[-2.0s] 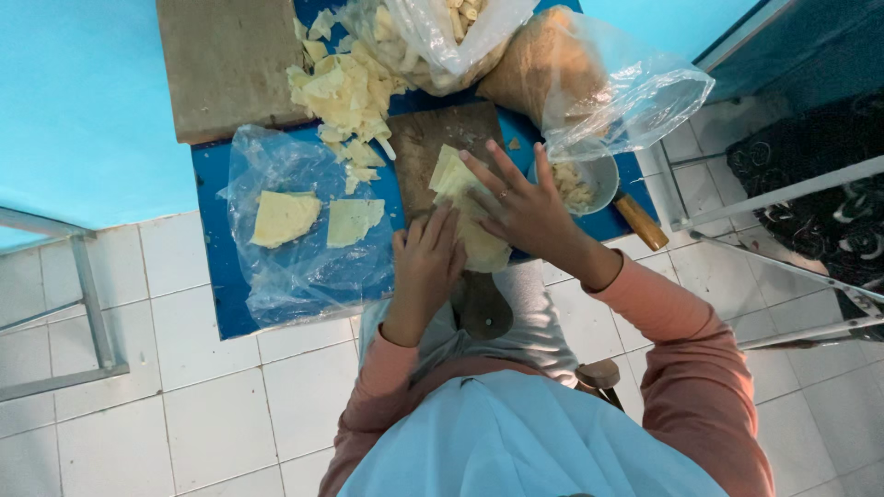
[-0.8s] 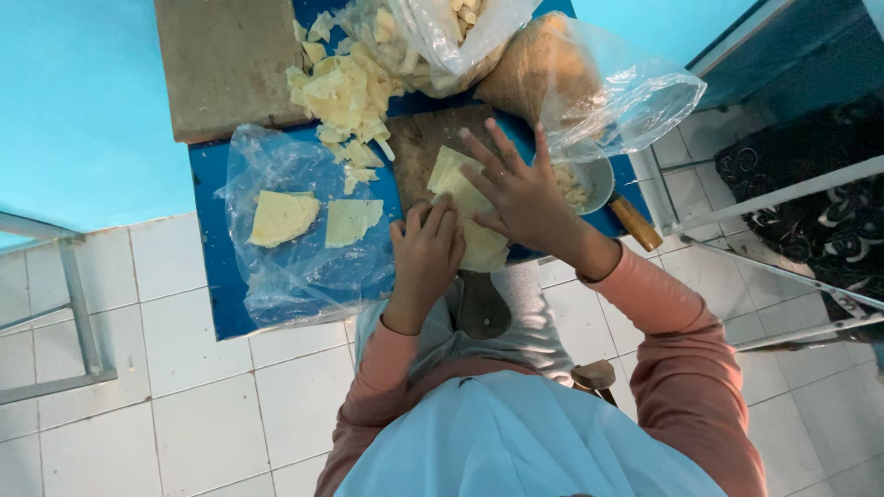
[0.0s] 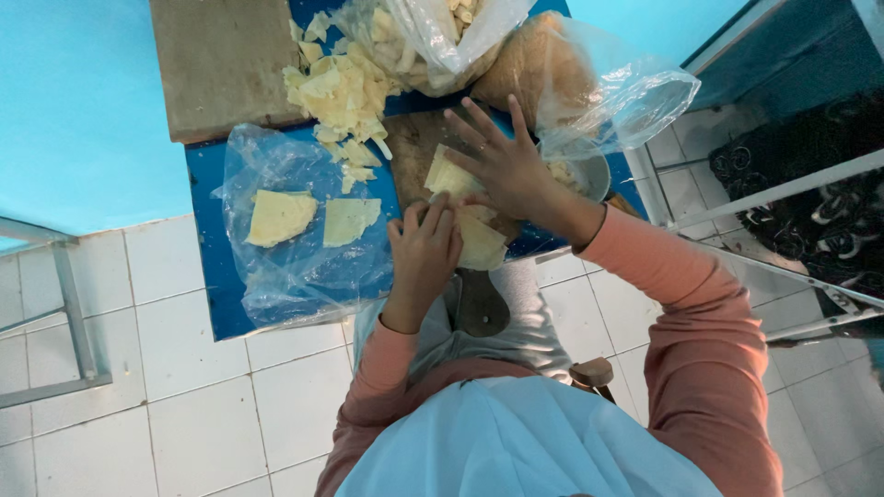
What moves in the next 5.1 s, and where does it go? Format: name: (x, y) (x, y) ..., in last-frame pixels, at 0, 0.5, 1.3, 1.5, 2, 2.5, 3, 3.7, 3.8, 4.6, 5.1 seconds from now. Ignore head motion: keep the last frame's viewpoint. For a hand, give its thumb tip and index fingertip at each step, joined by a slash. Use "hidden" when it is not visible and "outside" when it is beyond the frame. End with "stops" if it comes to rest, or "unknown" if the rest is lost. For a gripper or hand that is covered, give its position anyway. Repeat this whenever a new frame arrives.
small plastic spoon: hidden hidden hidden hidden hidden hidden hidden (587, 108) (588, 111) (585, 118) (627, 144)
left hand: (456, 228)/(452, 210) (453, 206)/(441, 178) (451, 208)/(442, 183) (450, 208)/(442, 181) (448, 206)/(441, 176) (448, 244)/(426, 231) (449, 250)/(430, 248) (439, 249)/(433, 246) stops
right hand: (460, 207)/(447, 152) (455, 202)/(444, 145) (470, 204)/(453, 159) (459, 194)/(443, 147) (532, 189)/(519, 156) (586, 129)/(597, 118) (581, 101)/(586, 87) (613, 99)/(630, 83) (625, 105)/(643, 87) (605, 101)/(620, 86) (672, 149)/(693, 137)

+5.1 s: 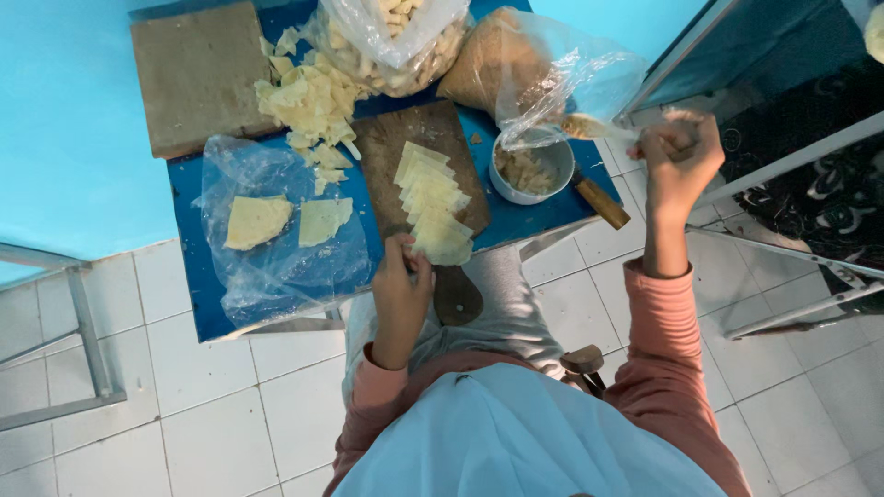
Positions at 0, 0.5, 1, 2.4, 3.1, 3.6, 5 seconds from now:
small plastic spoon: (602, 131) (465, 240) (459, 253) hidden hidden hidden hidden
left hand: (422, 252)/(413, 242) (419, 252)/(409, 242) (419, 249)/(410, 246) (442, 266)/(446, 252) (439, 263)/(439, 249) (436, 259)/(437, 248) (428, 245)/(431, 236)
right hand: (647, 132)/(666, 118) (503, 237)/(514, 225) (500, 267)/(505, 262) (465, 256)/(481, 236) (463, 270)/(456, 253) (456, 259)/(455, 238) (446, 245)/(435, 219)

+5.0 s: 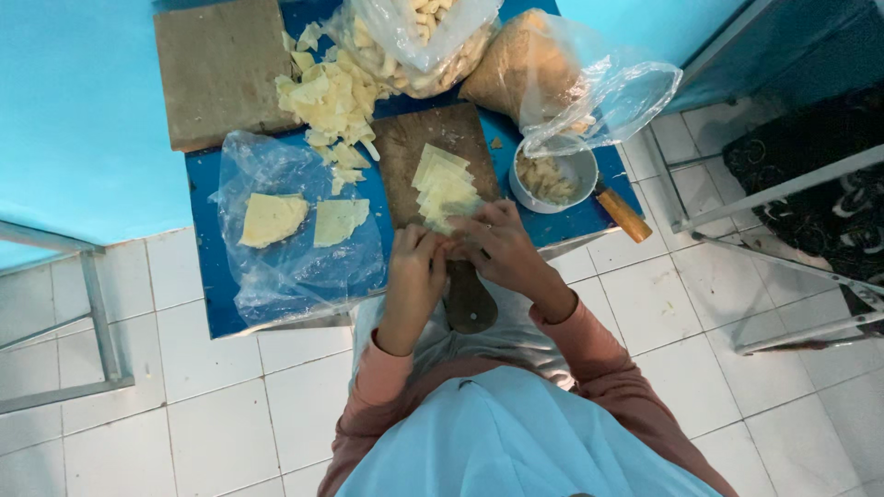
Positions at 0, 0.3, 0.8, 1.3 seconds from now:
single yellow pastry wrapper: (452, 243) (449, 240) (441, 222) (446, 213)
left hand: (441, 248)/(444, 239) (440, 243)/(439, 235) (437, 236)/(428, 214) (452, 233)/(433, 206)
right hand: (458, 248)/(449, 222) (462, 240)/(442, 216) (451, 219)/(449, 197) (469, 224)/(467, 170)

